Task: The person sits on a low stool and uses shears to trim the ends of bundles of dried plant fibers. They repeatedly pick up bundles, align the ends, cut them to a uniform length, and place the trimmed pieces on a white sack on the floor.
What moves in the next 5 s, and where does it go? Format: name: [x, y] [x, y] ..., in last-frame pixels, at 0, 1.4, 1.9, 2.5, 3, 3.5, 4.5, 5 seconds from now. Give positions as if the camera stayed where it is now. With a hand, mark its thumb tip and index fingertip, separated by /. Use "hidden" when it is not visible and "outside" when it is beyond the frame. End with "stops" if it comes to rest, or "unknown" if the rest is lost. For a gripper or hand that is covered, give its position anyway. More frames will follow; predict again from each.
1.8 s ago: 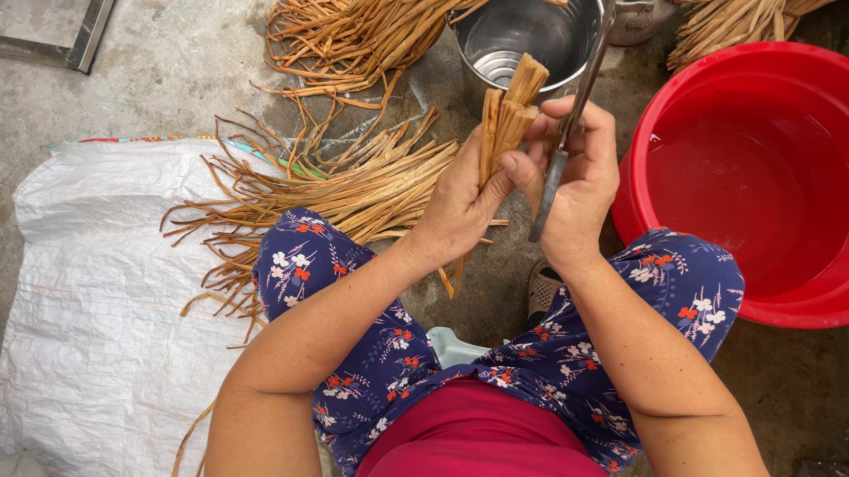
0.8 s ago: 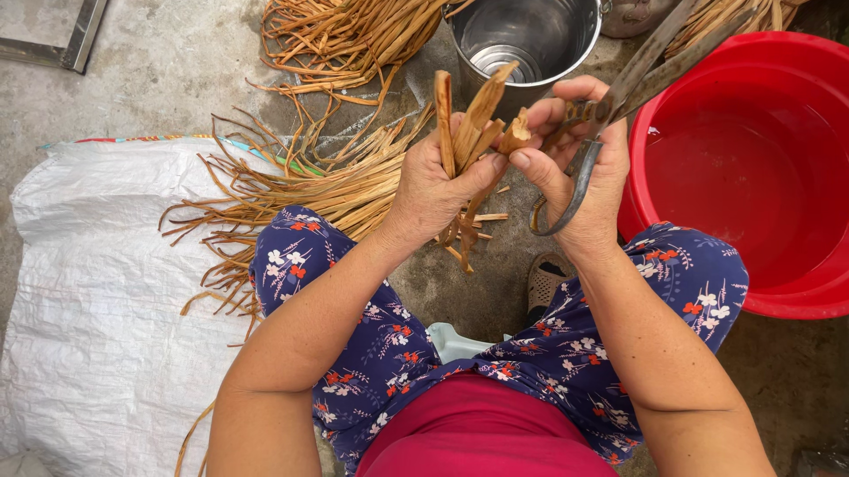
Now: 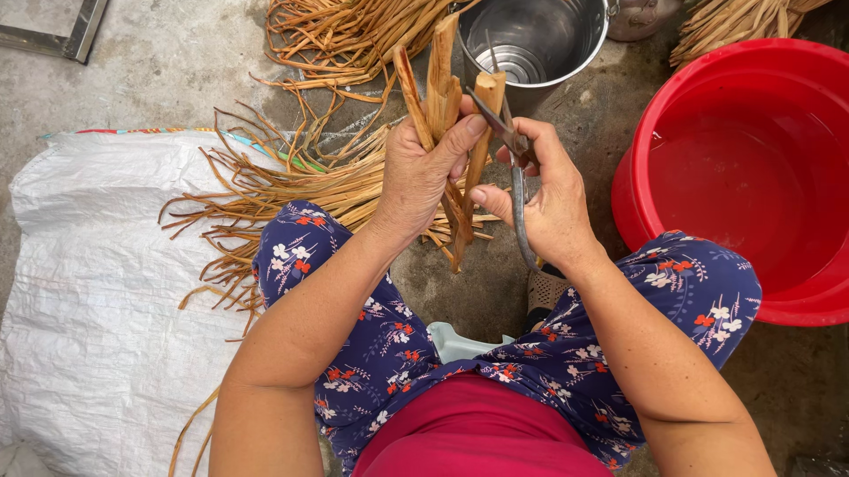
large metal shears: [515, 140] [584, 125] [621, 113] [616, 110] [566, 126] [509, 146] [572, 132] [611, 96]
bundle of dried plant fibers: [451, 139] [503, 145] [496, 141] [467, 151] [456, 143] [449, 140] [496, 142] [491, 167]
left hand: [474, 124]/[476, 113] [520, 161]/[528, 116] [511, 153]/[503, 146] [521, 170]/[495, 124] [491, 141]/[487, 124] [486, 136]/[481, 127] [510, 162]/[511, 128] [500, 153]/[500, 146]
right hand: [468, 197]/[508, 127] [513, 146]/[551, 115] [526, 136]/[568, 110] [525, 147]/[569, 109] [505, 162]/[539, 122] [462, 187]/[506, 134] [498, 161]/[537, 127] [537, 146]/[561, 93]

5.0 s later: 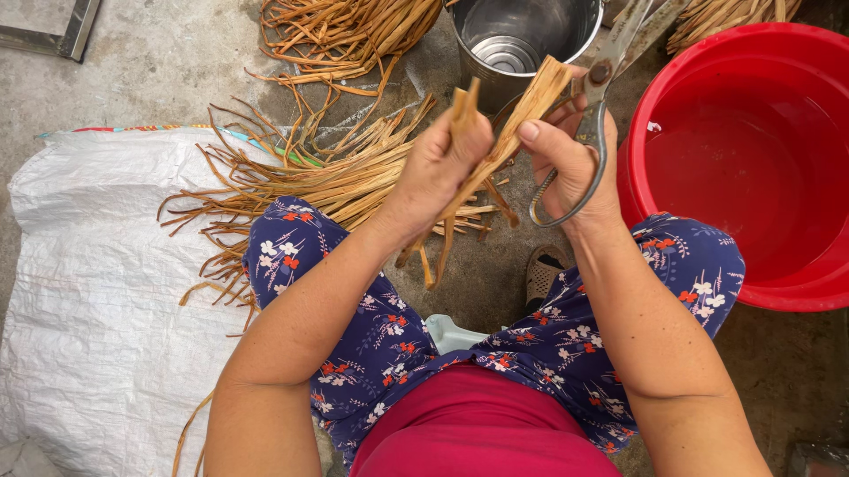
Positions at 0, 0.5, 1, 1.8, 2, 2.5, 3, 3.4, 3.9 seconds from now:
large metal shears: [598, 76] [538, 116] [487, 135] [484, 134] [483, 130] [530, 116] [515, 117] [559, 97] [746, 121]
bundle of dried plant fibers: [480, 152] [456, 149] [434, 145] [434, 140] [432, 137] [449, 148] [442, 129] [508, 122] [599, 125]
left hand: [489, 138]/[490, 131] [479, 130]/[478, 122] [445, 106]/[449, 92] [443, 96]/[448, 95] [443, 96]/[446, 94] [463, 112]/[471, 100] [454, 97]/[466, 64] [501, 138]/[467, 50] [530, 210]/[521, 229]
right hand: [526, 129]/[549, 74] [474, 161]/[507, 112] [440, 198]/[484, 117] [448, 177]/[472, 124] [452, 176]/[475, 128] [473, 153]/[498, 113] [455, 165]/[496, 107] [495, 106]/[517, 75] [729, 41]/[730, 46]

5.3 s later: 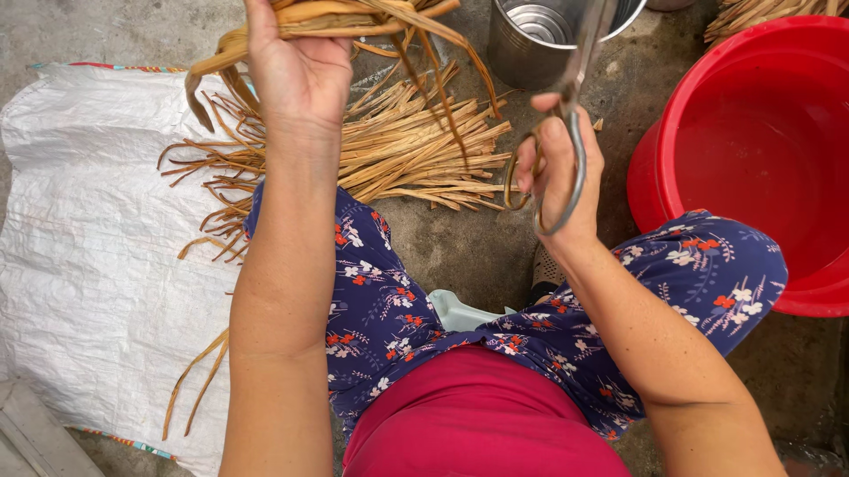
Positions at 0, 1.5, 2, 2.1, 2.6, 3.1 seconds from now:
large metal shears: [570, 90] [489, 147] [438, 165] [447, 156] [558, 91] [502, 88]
bundle of dried plant fibers: [318, 19] hidden hidden [330, 57] [308, 54] [436, 95]
right hand: [543, 127]/[530, 112] [497, 154]/[468, 165] [460, 161]/[419, 179] [468, 152]/[431, 168] [529, 99]/[525, 103] [466, 144]/[483, 106]

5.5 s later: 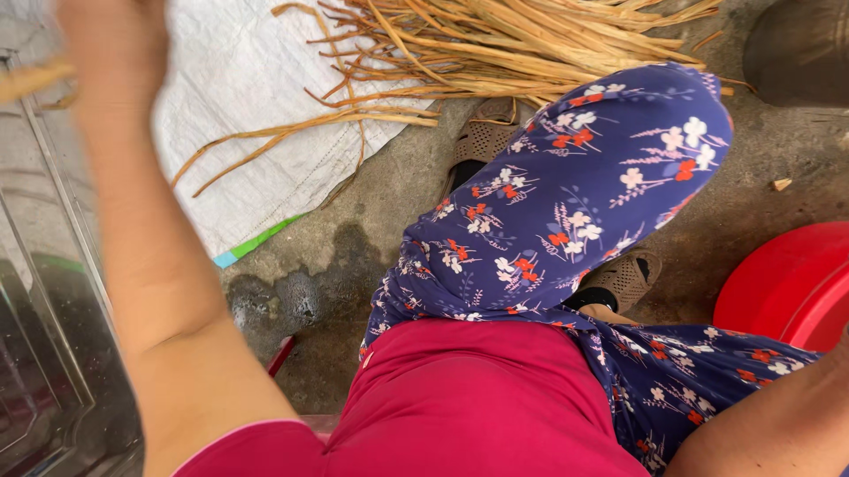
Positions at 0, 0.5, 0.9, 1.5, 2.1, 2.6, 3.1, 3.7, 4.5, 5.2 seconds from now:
large metal shears: hidden [842, 282] outside outside outside outside [845, 159] outside [723, 196] outside
bundle of dried plant fibers: hidden [320, 112] [433, 114] stops
bundle of dried plant fibers: hidden hidden hidden hidden [509, 21] outside [745, 31] outside outside [676, 1]
right hand: [841, 254]/[844, 244] outside/[840, 253] outside [832, 316]/outside [831, 290]/outside [836, 203]/outside [842, 162]/[795, 134] [756, 176]/[821, 144] [693, 173]/[751, 145] outside

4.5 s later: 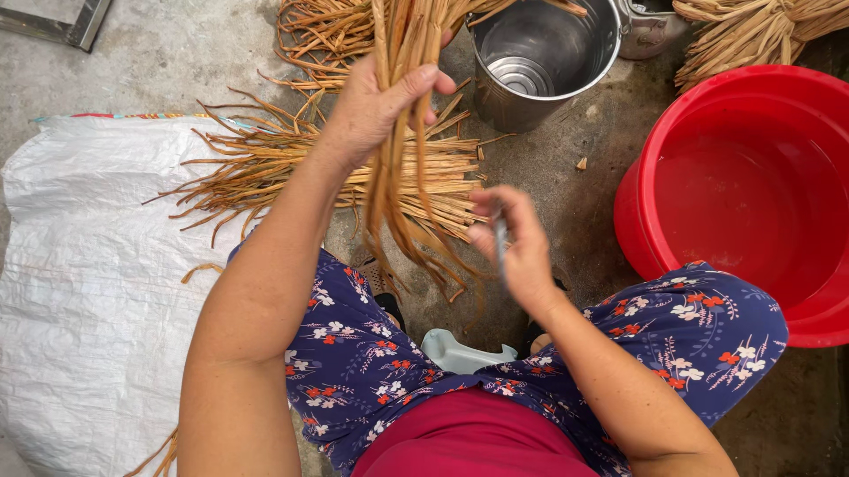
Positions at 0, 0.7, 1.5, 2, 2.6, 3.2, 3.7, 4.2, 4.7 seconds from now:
large metal shears: [500, 232] [602, 156] [633, 161] [656, 159] [545, 183] [547, 183] [614, 185] [653, 159] [589, 172]
bundle of dried plant fibers: [402, 99] [403, 140] [526, 181] [531, 179] [485, 173] [491, 173] [520, 189] [509, 202] [501, 187]
left hand: [433, 65]/[440, 41] [408, 160]/[406, 144] [548, 198]/[554, 185] [549, 217]/[551, 186] [516, 167]/[524, 157] [526, 174]/[530, 171] [547, 202]/[552, 178] [529, 186]/[528, 205] [525, 181]/[525, 173]
right hand: [469, 232]/[484, 194] [558, 174]/[571, 153] [559, 178]/[604, 147] [573, 187]/[616, 150] [496, 228]/[542, 169] [504, 216]/[535, 176] [546, 198]/[597, 171] [586, 193]/[609, 152] [534, 196]/[573, 149]

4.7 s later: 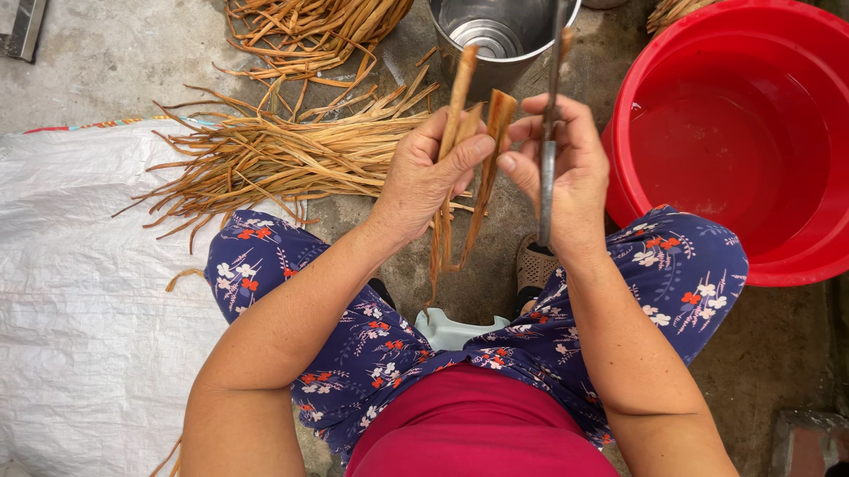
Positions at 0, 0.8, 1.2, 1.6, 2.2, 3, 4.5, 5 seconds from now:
large metal shears: [549, 126] [505, 147] [528, 140] [595, 118] [629, 134] [566, 138] [494, 156] [493, 160]
bundle of dried plant fibers: [462, 152] [458, 152] [462, 151] [502, 157] [499, 173] [461, 164] [433, 160] [432, 164]
left hand: [484, 143]/[485, 135] [482, 132]/[479, 122] [489, 134]/[493, 120] [517, 170]/[516, 158] [488, 156]/[502, 190] [497, 162]/[497, 152] [455, 144]/[457, 125] [457, 148]/[457, 132]
right hand: [495, 158]/[531, 103] [461, 187]/[495, 139] [487, 170]/[507, 146] [521, 145]/[563, 112] [537, 158]/[579, 115] [497, 171]/[537, 112] [448, 207]/[491, 135] [449, 209]/[491, 139]

